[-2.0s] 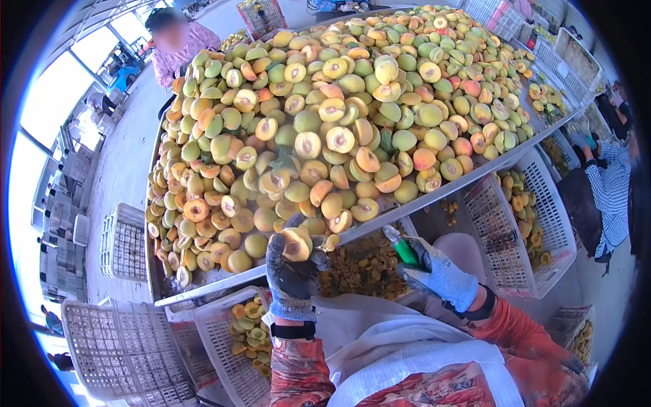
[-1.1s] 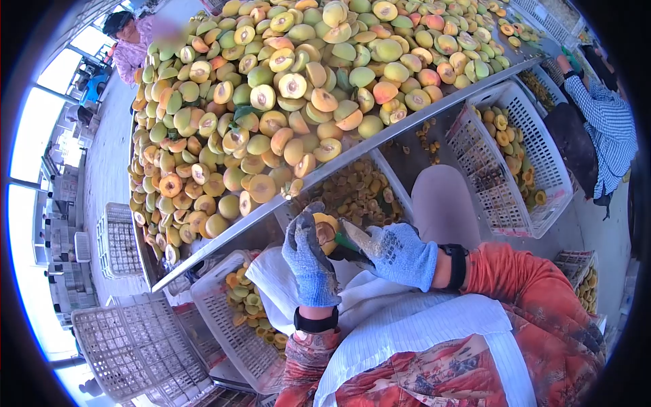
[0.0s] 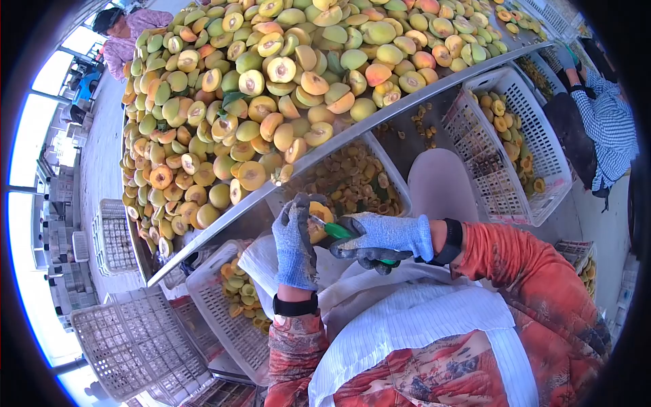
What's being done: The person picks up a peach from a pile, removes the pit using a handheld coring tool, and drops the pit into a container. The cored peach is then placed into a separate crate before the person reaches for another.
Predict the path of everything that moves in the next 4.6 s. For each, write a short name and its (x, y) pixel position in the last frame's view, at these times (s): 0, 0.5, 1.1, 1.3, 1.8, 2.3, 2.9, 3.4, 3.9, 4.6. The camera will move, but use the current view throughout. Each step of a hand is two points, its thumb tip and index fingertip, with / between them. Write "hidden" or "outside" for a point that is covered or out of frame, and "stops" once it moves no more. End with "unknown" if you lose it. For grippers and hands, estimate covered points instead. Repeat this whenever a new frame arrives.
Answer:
green-handled coring tool: (335, 230) (329, 211) (335, 227) (347, 203) (344, 205) (327, 221) (298, 255) (358, 208) (351, 202) (313, 223)
yellow peach half: (317, 221) (310, 206) (321, 203) (298, 198) (322, 205) (316, 211) (284, 239) hidden hidden hidden
yellow peach half: (251, 175) (251, 175) (251, 175) (251, 175) (251, 175) (251, 175) (251, 175) (251, 175) (232, 181) (292, 210)
left hand: (301, 201)/(310, 197) (290, 188)/(294, 183) (311, 185)/(316, 179) (286, 183)/(301, 169) (327, 198)/(323, 183) (303, 193)/(308, 178) (254, 225)/(267, 208) (224, 265)/(216, 255) (225, 176)/(220, 167) (286, 207)/(270, 186)
right hand: (333, 251)/(333, 249) (338, 235)/(340, 212) (340, 255)/(336, 244) (356, 232)/(342, 230) (348, 226)/(346, 194) (351, 234)/(344, 211) (321, 273)/(307, 252) (366, 224)/(362, 193) (362, 218)/(361, 192) (316, 245)/(320, 222)

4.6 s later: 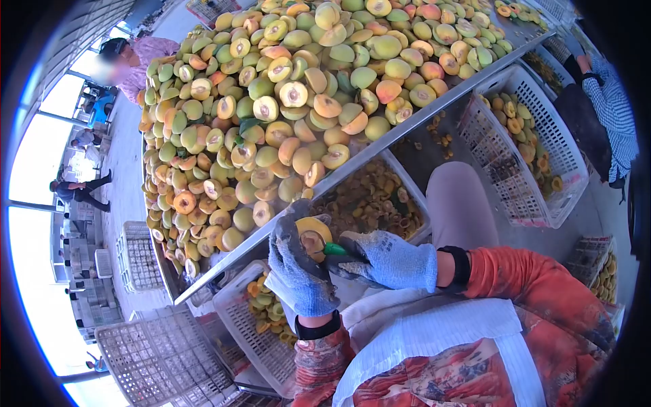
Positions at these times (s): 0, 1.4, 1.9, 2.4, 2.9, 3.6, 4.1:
green-handled coring tool: (333, 249) (367, 242) (376, 231) (360, 213) (350, 230) (341, 245) (349, 237)
yellow peach half: (312, 238) (339, 228) (348, 215) (315, 202) (331, 214) (291, 244) hidden
left hand: (307, 236)/(291, 217) (324, 208)/(332, 204) (327, 188)/(348, 189) (305, 189)/(307, 173) (332, 204)/(327, 188) (270, 233)/(272, 219) (249, 234)/(238, 231)
right hand: (337, 270)/(339, 247) (376, 273)/(368, 258) (393, 260)/(364, 250) (373, 229)/(370, 198) (373, 241)/(348, 220) (352, 257)/(330, 237) (357, 251)/(348, 228)

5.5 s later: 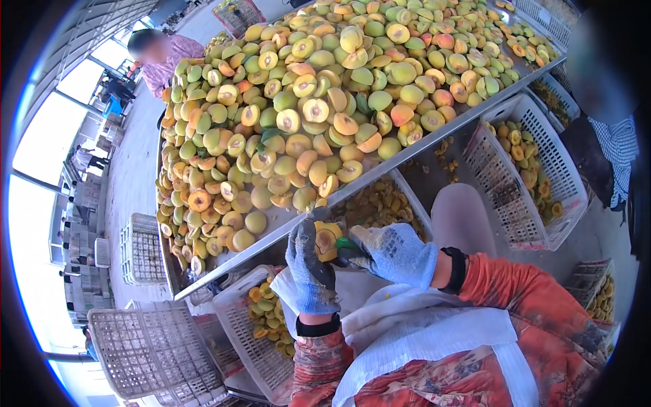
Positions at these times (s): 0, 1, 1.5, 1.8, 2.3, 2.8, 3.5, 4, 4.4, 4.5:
green-handled coring tool: (344, 244) (374, 210) (355, 243) (353, 258) (361, 248) (370, 263) (369, 260) (362, 264) (360, 255) (363, 255)
yellow peach half: (325, 240) (339, 237) (334, 240) (342, 249) (344, 241) (355, 249) (354, 245) (343, 248) (343, 236) (346, 237)
left hand: (326, 229)/(309, 212) (322, 223)/(334, 206) (316, 221)/(330, 207) (336, 230)/(332, 216) (333, 229)/(330, 218) (349, 226)/(352, 219) (348, 228)/(346, 219) (327, 231)/(329, 222) (331, 220)/(332, 214) (331, 221)/(332, 216)
right hand: (352, 261)/(357, 238) (379, 234)/(379, 209) (363, 261)/(369, 241) (360, 260)/(353, 248) (374, 263)/(373, 239) (371, 292)/(368, 274) (369, 284)/(372, 272) (365, 292)/(360, 280) (364, 279)/(363, 265) (369, 282)/(368, 268)

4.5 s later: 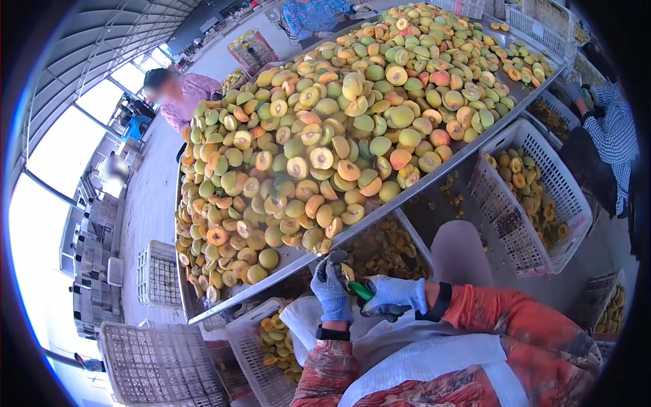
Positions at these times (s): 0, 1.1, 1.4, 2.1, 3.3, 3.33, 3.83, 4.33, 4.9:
green-handled coring tool: (359, 290) (367, 286) (371, 285) (375, 244) (342, 276) (341, 276) (365, 268) (370, 270) (369, 285)
yellow peach half: (347, 274) (353, 270) (357, 268) (335, 249) (327, 270) (327, 270) (272, 307) hidden hidden
yellow peach half: (292, 238) (292, 238) (292, 238) (292, 238) (292, 238) (292, 238) (292, 238) (286, 237) (264, 248)
left hand: (332, 260)/(334, 256) (350, 251)/(355, 244) (351, 247)/(359, 243) (314, 240)/(329, 229) (304, 259)/(325, 244) (304, 258)/(325, 244) (257, 293)/(263, 285) (293, 235)/(284, 237) (278, 255)/(265, 241)
right hand: (363, 313)/(364, 301) (371, 310)/(367, 302) (375, 306)/(371, 301) (376, 261)/(383, 246) (361, 282)/(350, 263) (362, 283)/(350, 264) (370, 284)/(366, 264) (373, 284)/(372, 261) (374, 299)/(373, 277)

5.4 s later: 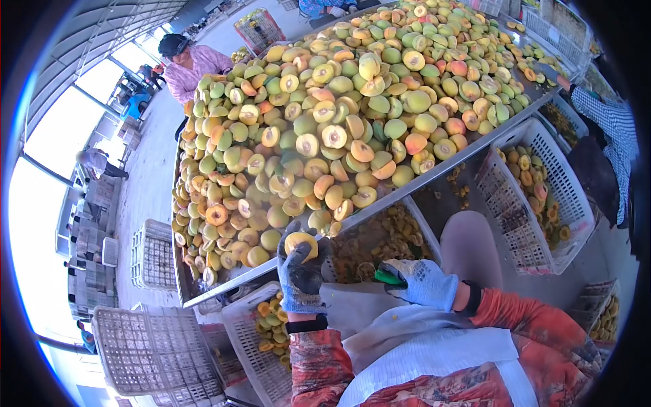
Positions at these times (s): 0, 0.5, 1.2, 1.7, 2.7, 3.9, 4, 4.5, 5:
green-handled coring tool: (386, 277) (387, 276) (394, 268) (367, 264) (377, 274) (397, 238) (390, 241) (383, 254) (345, 248)
yellow peach half: (301, 245) (308, 254) (319, 253) (348, 258) (364, 265) (286, 274) hidden hidden hidden
yellow-green peach half: (271, 240) (271, 240) (271, 240) (271, 240) (271, 240) (271, 240) (271, 240) (272, 235) (317, 250)
left hand: (304, 246)/(298, 228) (308, 249)/(303, 235) (321, 250)/(315, 233) (323, 246)/(343, 233) (352, 249)/(355, 240) (269, 260)/(274, 253) (257, 276)/(254, 269) (279, 237)/(258, 229) (296, 242)/(308, 224)
right hand: (390, 292)/(388, 266) (390, 291)/(390, 264) (399, 282)/(398, 257) (375, 277)/(377, 252) (379, 291)/(377, 290) (404, 254)/(405, 231) (397, 257)/(400, 234) (387, 266)/(390, 249) (362, 261)/(354, 233)

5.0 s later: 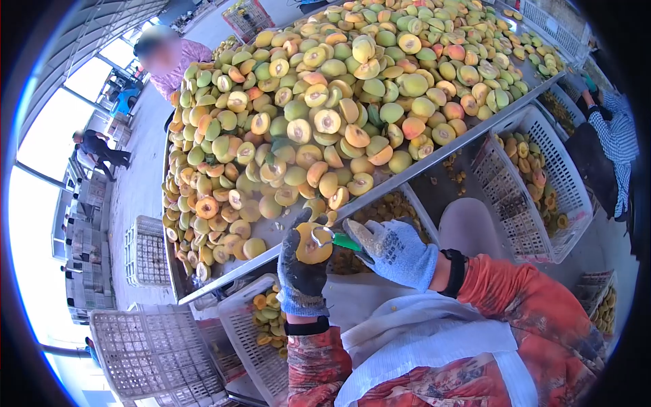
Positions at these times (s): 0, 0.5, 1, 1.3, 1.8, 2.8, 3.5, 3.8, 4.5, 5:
green-handled coring tool: (343, 240) (367, 226) (360, 254) (357, 255) (360, 279) (367, 282) (377, 237) (376, 249) (376, 243) (370, 244)
yellow-green peach half: (312, 243) (354, 245) (335, 247) (337, 252) (339, 262) (349, 250) (307, 252) (345, 241) hidden hidden
left hand: (290, 235)/(302, 215) (356, 254)/(345, 223) (316, 237)/(327, 224) (316, 242)/(324, 228) (326, 257)/(315, 242) (332, 240)/(336, 229) (283, 248)/(294, 234) (321, 247)/(329, 224) (248, 315)/(237, 305) (264, 240)/(247, 235)
right hand: (361, 253)/(353, 224) (367, 252)/(364, 224) (374, 269)/(371, 243) (375, 265)/(369, 243) (363, 303)/(356, 283) (375, 300)/(358, 284) (381, 252)/(378, 238) (369, 255)/(365, 242) (377, 263)/(371, 244) (375, 263)/(364, 245)

